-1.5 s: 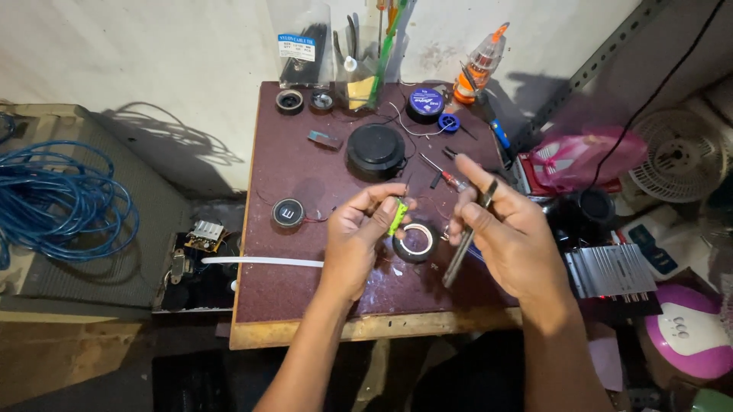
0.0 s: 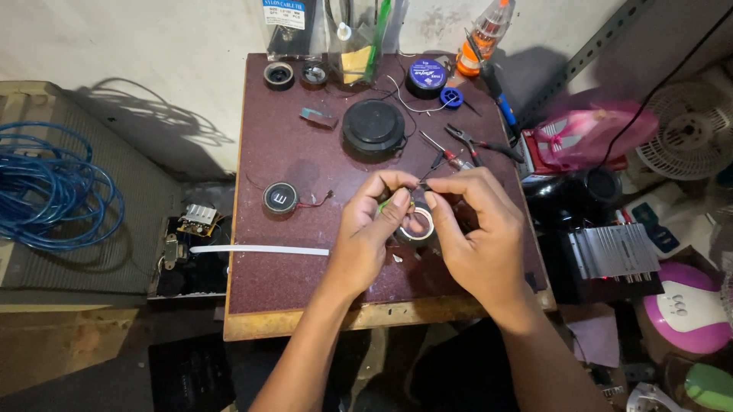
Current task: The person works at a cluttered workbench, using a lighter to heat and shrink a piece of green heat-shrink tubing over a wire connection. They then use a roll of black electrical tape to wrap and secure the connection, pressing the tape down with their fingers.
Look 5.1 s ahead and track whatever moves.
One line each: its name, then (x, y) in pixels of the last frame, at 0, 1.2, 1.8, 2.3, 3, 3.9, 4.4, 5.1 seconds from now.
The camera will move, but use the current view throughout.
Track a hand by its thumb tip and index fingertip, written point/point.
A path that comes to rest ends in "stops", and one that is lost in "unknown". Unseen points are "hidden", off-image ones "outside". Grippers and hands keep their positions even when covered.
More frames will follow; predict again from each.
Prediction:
green battery pack: (387, 206) (387, 208) (387, 208) (404, 199) (409, 208) (408, 206) (418, 199) (427, 228)
slim metal utility knife: (456, 206) (457, 211) (458, 208) (462, 200) (460, 200) (462, 204) (463, 206) (452, 223)
left hand: (405, 189)/(419, 180) (409, 193)/(422, 184) (407, 191)/(422, 183) (396, 188)/(415, 181) (405, 193)/(416, 180) (401, 191)/(415, 180) (415, 198)/(411, 178) (425, 247)/(419, 212)
right hand: (436, 188)/(432, 181) (437, 190)/(430, 188) (435, 187)/(428, 184) (447, 187)/(438, 177) (443, 184)/(433, 174) (440, 192)/(432, 187) (420, 206)/(423, 189) (434, 229)/(448, 225)

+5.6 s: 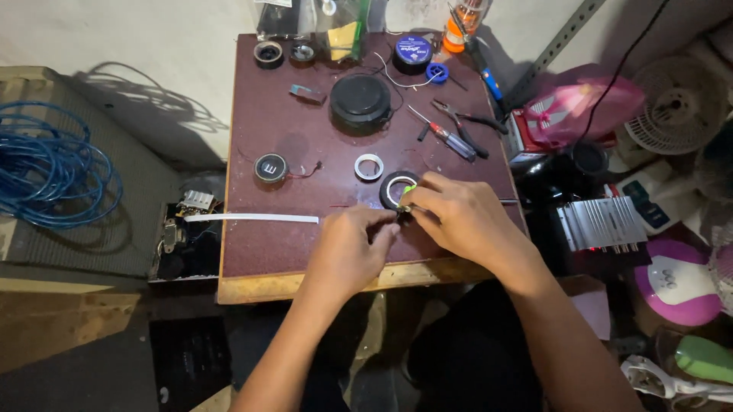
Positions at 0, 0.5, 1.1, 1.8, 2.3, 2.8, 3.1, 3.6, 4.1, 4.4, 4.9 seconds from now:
slim metal utility knife: (499, 203) hidden hidden hidden hidden hidden hidden hidden hidden hidden (515, 190)
purple lighter: hidden hidden (474, 201) (474, 201) (423, 200) (437, 192) (440, 194) (460, 184) (466, 206) (462, 197) (488, 195)
left hand: (393, 228)/(401, 216) (387, 219)/(393, 209) (385, 220)/(387, 215) (385, 217)/(388, 215) (399, 205)/(399, 203) (399, 195)/(401, 188) (397, 197)/(402, 193) (397, 192)/(403, 187) stops
right hand: (415, 213)/(418, 211) (439, 205)/(411, 170) (411, 209)/(406, 200) (411, 222)/(415, 194) (411, 208)/(406, 191) (419, 200)/(404, 171) (417, 199)/(401, 171) (433, 180)/(426, 156) (469, 154)/(442, 141) (452, 201)/(476, 195) (484, 205)/(506, 208)

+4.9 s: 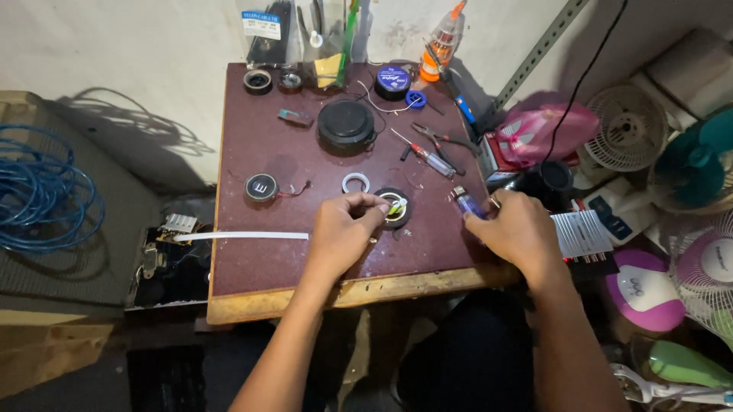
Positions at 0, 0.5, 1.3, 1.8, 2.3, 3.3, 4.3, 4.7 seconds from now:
slim metal utility knife: (493, 203) (462, 201) (407, 197) (416, 200) (415, 217) (411, 219) stops
purple lighter: (468, 205) (449, 186) stops
right hand: (465, 217)/(485, 220) (470, 189)/(445, 182) (404, 200)/(404, 192) (415, 201)/(409, 185) (403, 219)/(405, 200) stops

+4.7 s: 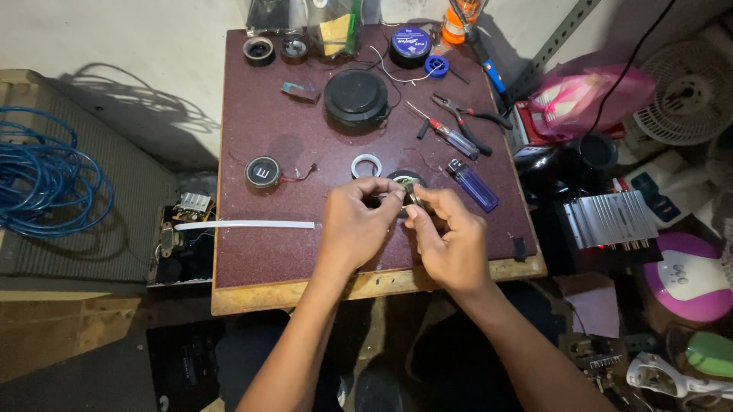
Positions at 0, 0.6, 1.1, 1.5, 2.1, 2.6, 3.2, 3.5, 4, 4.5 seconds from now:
slim metal utility knife: (421, 206) (420, 206) (419, 206) (419, 206) (418, 207) (418, 207) (417, 207) (416, 208) (418, 208) (453, 190)
right hand: (416, 204)/(414, 190) (414, 207)/(411, 191) (415, 207)/(411, 190) (414, 207)/(410, 190) (412, 208)/(408, 191) (410, 208)/(407, 193) (410, 208)/(405, 194) (409, 207)/(406, 193) (410, 206)/(407, 190) (434, 189)/(435, 170)

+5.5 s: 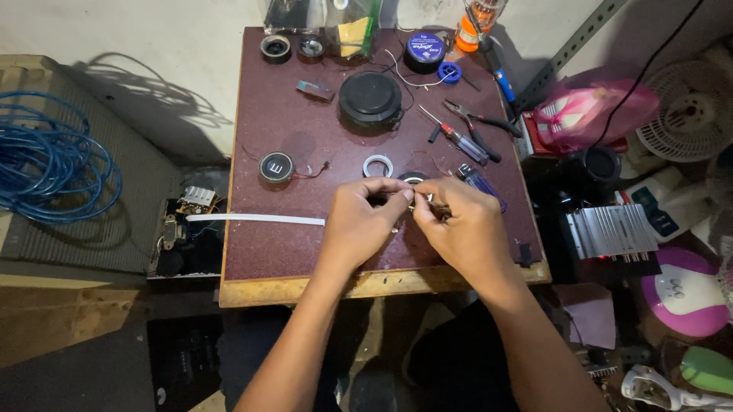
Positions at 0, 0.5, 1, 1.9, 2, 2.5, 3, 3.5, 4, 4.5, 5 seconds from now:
green battery pack: (411, 198) (413, 196) (415, 193) (422, 188) (428, 188) (440, 205) (433, 207) (430, 205) (432, 203) (426, 198) (421, 193)
slim metal utility knife: (440, 209) (435, 209) (445, 207) (455, 199) (468, 199) (478, 238) (471, 244) (469, 244) (472, 239) (467, 228) (466, 225)
left hand: (410, 194)/(415, 187) (411, 194)/(413, 192) (408, 195)/(413, 193) (402, 185)/(395, 164) (398, 177)/(366, 134) (414, 193)/(420, 193) (412, 196)/(413, 208) (411, 192)/(413, 204) (413, 193)/(410, 204) (418, 190)/(413, 189) (401, 180)/(401, 195)
right hand: (420, 196)/(415, 192) (421, 195)/(416, 189) (432, 189)/(427, 186) (420, 195)/(422, 178) (425, 193)/(431, 176) (437, 193)/(438, 202) (427, 195)/(435, 204) (426, 196)/(432, 201) (432, 196)/(438, 200) (422, 194)/(428, 196) (424, 190)/(424, 189)

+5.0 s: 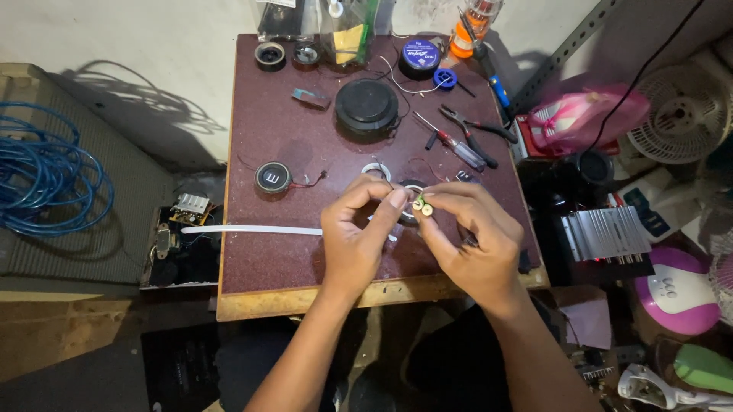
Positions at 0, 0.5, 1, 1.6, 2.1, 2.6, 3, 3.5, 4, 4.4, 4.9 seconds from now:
green battery pack: (421, 205) (427, 192) (427, 194) (433, 193) (439, 203) (436, 205) (436, 204) (435, 204) (430, 208) (398, 192) (410, 200)
slim metal utility knife: (467, 237) (474, 226) (473, 226) (489, 216) (502, 218) (505, 220) (504, 218) (501, 223) (497, 228) (485, 237) (484, 247)
left hand: (401, 192)/(401, 207) (403, 196)/(396, 180) (410, 204)/(415, 197) (406, 224)/(406, 224) (438, 216)/(433, 199) (431, 217)/(427, 191) (430, 217)/(428, 188) (427, 215)/(427, 196) (429, 216)/(416, 221) (395, 203)/(395, 190) (404, 208)/(410, 194)
right hand: (424, 202)/(424, 201) (427, 190)/(429, 185) (428, 193)/(428, 185) (438, 192)/(440, 182) (442, 202)/(447, 189) (435, 208)/(446, 189) (437, 207)/(447, 189) (435, 204)/(444, 189) (430, 208)/(437, 198) (423, 213)/(430, 194) (415, 220)/(429, 203)

